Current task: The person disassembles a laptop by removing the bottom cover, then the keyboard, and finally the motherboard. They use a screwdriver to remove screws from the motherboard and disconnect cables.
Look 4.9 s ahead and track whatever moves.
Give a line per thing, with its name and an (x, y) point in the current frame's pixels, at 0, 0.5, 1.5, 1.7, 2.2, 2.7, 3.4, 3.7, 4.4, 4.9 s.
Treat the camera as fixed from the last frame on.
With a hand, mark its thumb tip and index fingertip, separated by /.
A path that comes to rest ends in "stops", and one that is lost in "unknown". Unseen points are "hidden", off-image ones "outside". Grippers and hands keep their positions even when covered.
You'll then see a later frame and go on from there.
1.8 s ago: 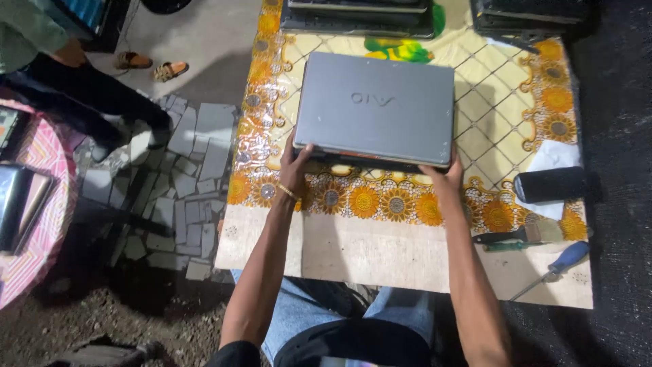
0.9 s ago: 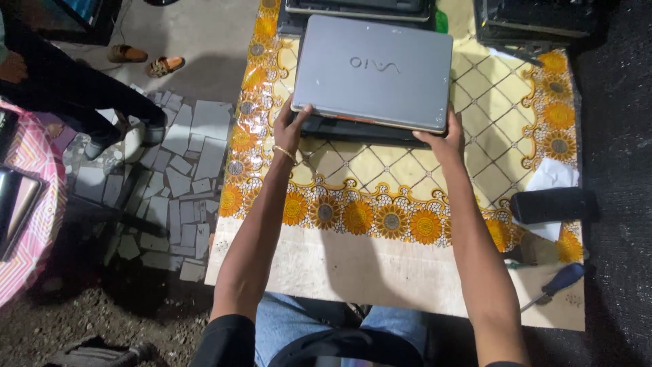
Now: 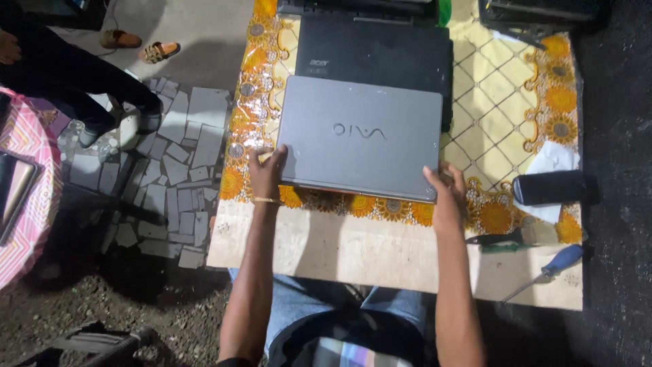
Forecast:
grey VAIO laptop: (361, 136) (366, 175) (390, 162) (389, 163) (386, 174) (372, 213) (353, 218) (353, 213) (368, 183) (374, 189)
left hand: (284, 144)/(272, 148) (306, 179)/(289, 180) (300, 234)/(304, 204) (325, 242)/(335, 212) (351, 257)/(345, 228) (343, 256)/(347, 238) (332, 255)/(328, 249) (326, 257)/(317, 240) (310, 193)/(288, 151) (307, 209)/(306, 210)
right hand: (423, 166)/(439, 163) (426, 181)/(439, 189) (471, 167)/(489, 175) (471, 171)/(485, 176) (466, 194)/(463, 176) (450, 260)/(466, 202) (395, 280)/(419, 230) (399, 273)/(425, 236) (430, 206)/(439, 170) (406, 122)/(435, 124)

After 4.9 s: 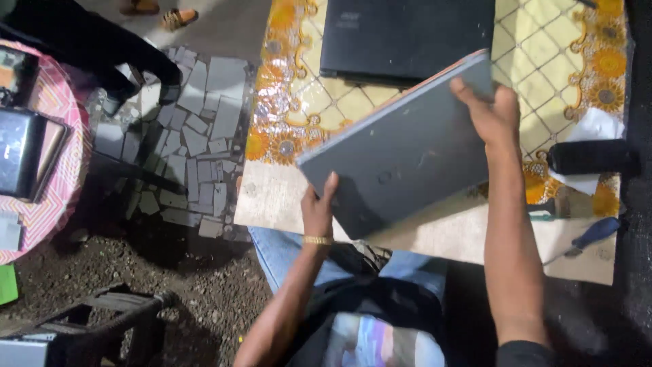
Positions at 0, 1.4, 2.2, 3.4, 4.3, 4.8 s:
grey VAIO laptop: (405, 153) (363, 178) (365, 186) (387, 148) (386, 149) (405, 156)
left hand: (337, 169)/(333, 174) (444, 185)/(470, 190) (303, 180)/(284, 168) (330, 181)/(330, 165) (337, 190)/(328, 164) (331, 176)/(324, 146)
right hand: (444, 81)/(473, 86) (276, 224)/(273, 191) (423, 207)/(444, 195) (455, 176)/(462, 166) (446, 200)/(456, 193) (511, 180)/(503, 172)

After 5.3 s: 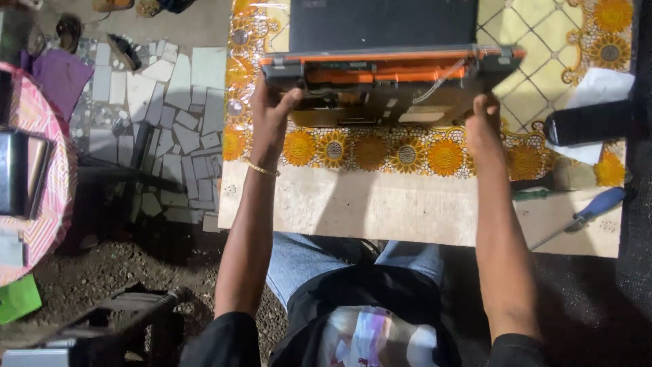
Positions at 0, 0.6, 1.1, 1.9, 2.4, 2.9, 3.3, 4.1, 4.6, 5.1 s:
grey VAIO laptop: (387, 90) (402, 107) (404, 129) (408, 139) (402, 147) (407, 168) (410, 167) (452, 141) (451, 138) (446, 132)
left hand: (301, 91)/(293, 64) (299, 152)/(314, 142) (307, 181)/(322, 172) (304, 190)/(320, 181) (293, 194)/(307, 176) (291, 200)/(292, 183) (294, 202)/(302, 185) (329, 193)/(332, 186) (325, 183)/(328, 175) (312, 173)/(321, 161)
right hand: (485, 97)/(472, 110) (453, 16)/(498, 44) (451, 53)/(449, 41) (586, 90)/(479, 77) (522, 136)/(486, 102) (518, 202)/(503, 140) (558, 183)/(523, 140) (596, 86)/(602, 76) (599, 92)/(602, 90) (602, 104)/(575, 77)

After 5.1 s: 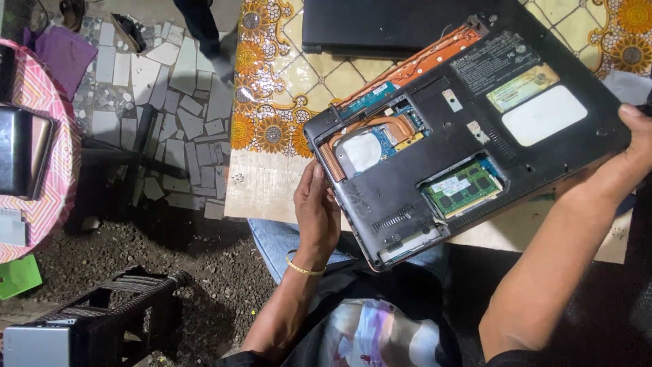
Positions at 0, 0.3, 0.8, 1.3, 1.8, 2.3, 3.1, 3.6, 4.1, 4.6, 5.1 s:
grey VAIO laptop: (461, 133) (444, 152) (428, 164) (411, 148) (408, 132) (395, 127) (379, 182) (376, 143) (388, 126) stops
left hand: (320, 169)/(330, 157) (307, 169)/(300, 145) (319, 189)/(298, 148) (314, 159)/(304, 132) (319, 141)/(308, 147) (309, 103)/(295, 110) (437, 163)/(437, 119) (436, 178)/(462, 144) (375, 189)/(417, 149) (382, 177)/(411, 155) (390, 198)/(404, 166)
right hand: (627, 111)/(598, 81) (594, 130)/(591, 95) (559, 140)/(564, 140) (517, 145)/(510, 148) (468, 153)/(481, 109) (473, 145)/(507, 126) (362, 249)/(361, 228) (343, 235)/(339, 227) (348, 222)/(350, 214) (341, 200)/(354, 192) (384, 204)/(397, 187)

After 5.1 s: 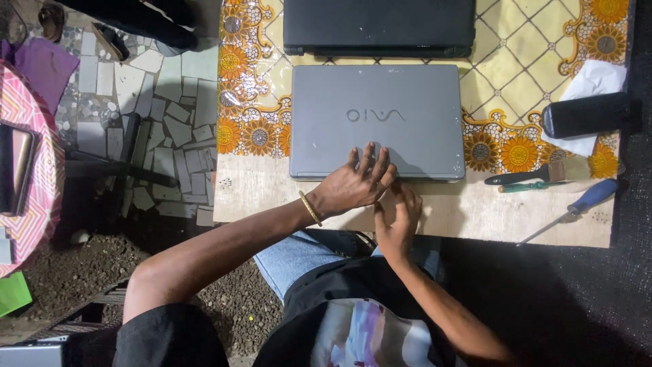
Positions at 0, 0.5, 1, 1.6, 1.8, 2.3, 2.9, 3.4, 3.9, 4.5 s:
grey VAIO laptop: (376, 122) (378, 120) (380, 118) (376, 103) (376, 106) (374, 105) (372, 109) (376, 108) (363, 103) (363, 103)
silver palmrest panel with keyboard: hidden hidden (393, 144) (375, 118) (375, 120) (373, 121) (373, 122) (376, 120) (380, 108) (379, 102)
left hand: (381, 196)/(392, 163) (376, 176)/(397, 158) (373, 111)/(388, 100) outside unknown
right hand: (375, 202)/(387, 185) (356, 210)/(383, 181) (359, 212)/(382, 176) (363, 213)/(383, 176) (363, 212)/(383, 176) (397, 193)/(412, 167) (439, 174)/(455, 155) (460, 172)/(470, 154) (483, 152)/(491, 134) (507, 138)/(490, 131)

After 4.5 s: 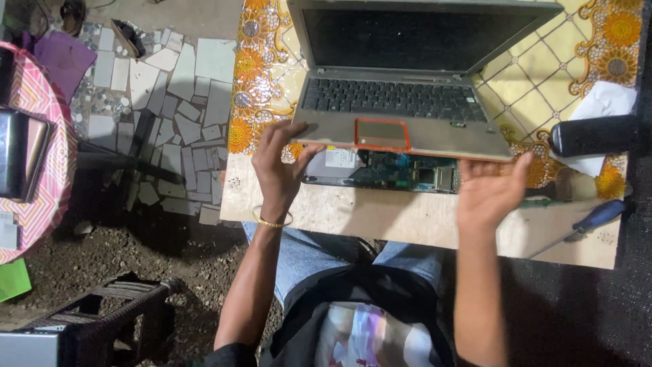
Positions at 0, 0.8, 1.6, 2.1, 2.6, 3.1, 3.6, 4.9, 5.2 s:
silver palmrest panel with keyboard: (395, 112) (388, 132) (378, 187) (377, 194) (382, 185) (374, 175) (381, 169) (387, 176) (416, 200)
left hand: (323, 144)/(304, 125) (315, 181)/(303, 160) (286, 175)/(279, 193) (287, 177)/(287, 191) (286, 172)/(287, 184) (278, 170)/(282, 183) (290, 166)/(294, 177) (309, 179)/(299, 170) (328, 197)/(327, 191)
right hand: (520, 156)/(502, 148) (418, 177)/(421, 161) (528, 264)/(453, 191) (474, 192)/(476, 195) (487, 185)/(482, 193) (448, 204)/(455, 184) (461, 197)/(467, 186) (460, 210)/(466, 193) (510, 182)/(498, 176)

